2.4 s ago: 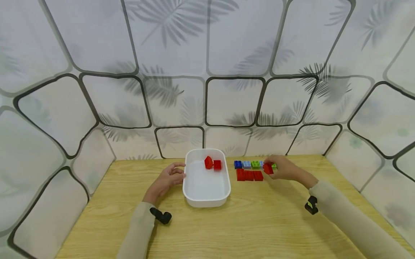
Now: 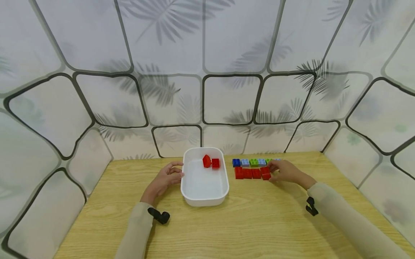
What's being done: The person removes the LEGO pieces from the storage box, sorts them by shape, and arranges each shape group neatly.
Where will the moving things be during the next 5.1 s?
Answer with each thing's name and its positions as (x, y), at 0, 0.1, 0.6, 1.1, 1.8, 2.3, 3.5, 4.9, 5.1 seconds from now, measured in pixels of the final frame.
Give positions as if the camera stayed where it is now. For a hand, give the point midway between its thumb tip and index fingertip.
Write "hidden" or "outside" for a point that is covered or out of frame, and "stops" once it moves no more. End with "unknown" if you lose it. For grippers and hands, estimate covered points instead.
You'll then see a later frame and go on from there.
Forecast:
right hand: (267, 174) (267, 174) (267, 174) (266, 174) (266, 174) (266, 174) (264, 169) (209, 161) (207, 161)

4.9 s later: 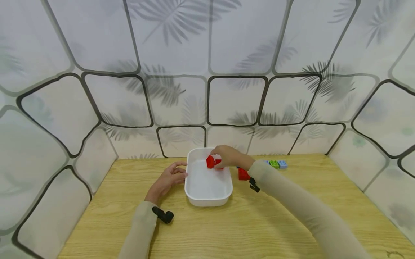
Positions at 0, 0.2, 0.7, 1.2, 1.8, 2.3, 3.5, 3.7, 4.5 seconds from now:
red LEGO brick: (210, 162) (210, 162) (210, 161) (210, 162) (209, 165) (207, 167) (224, 155) (243, 153) (284, 172)
right hand: (213, 161) (211, 161) (207, 161) (208, 161) (208, 165) (207, 168) (224, 155) (242, 153) (281, 171)

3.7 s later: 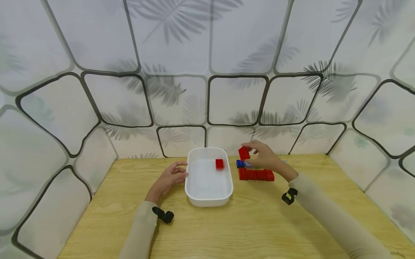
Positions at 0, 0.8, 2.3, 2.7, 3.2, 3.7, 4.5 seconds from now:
red LEGO brick: (244, 153) (284, 172) (279, 173) stops
right hand: (243, 153) (282, 171) (277, 175) (276, 174) (276, 174) (276, 173) (269, 168)

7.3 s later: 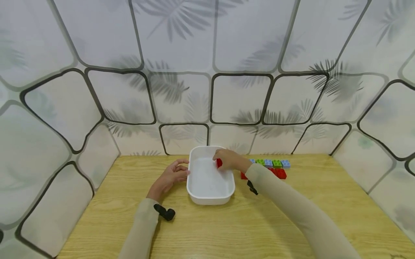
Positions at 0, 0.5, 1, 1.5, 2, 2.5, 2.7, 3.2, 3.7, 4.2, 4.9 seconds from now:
red LEGO brick: (219, 163) (224, 159) (231, 155) (249, 154) (267, 158) (280, 160) (282, 161) (288, 165) (291, 170) (292, 174) (297, 176)
right hand: (216, 164) (220, 161) (229, 156) (247, 156) (265, 159) (277, 160) (280, 161) (287, 164) (289, 168) (290, 172) (297, 175)

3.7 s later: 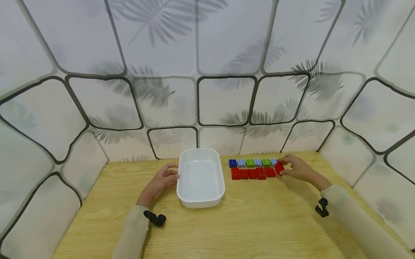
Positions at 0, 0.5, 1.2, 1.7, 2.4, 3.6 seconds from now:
right hand: (277, 167) (279, 170) (285, 172) (283, 171) (281, 170) (280, 170)

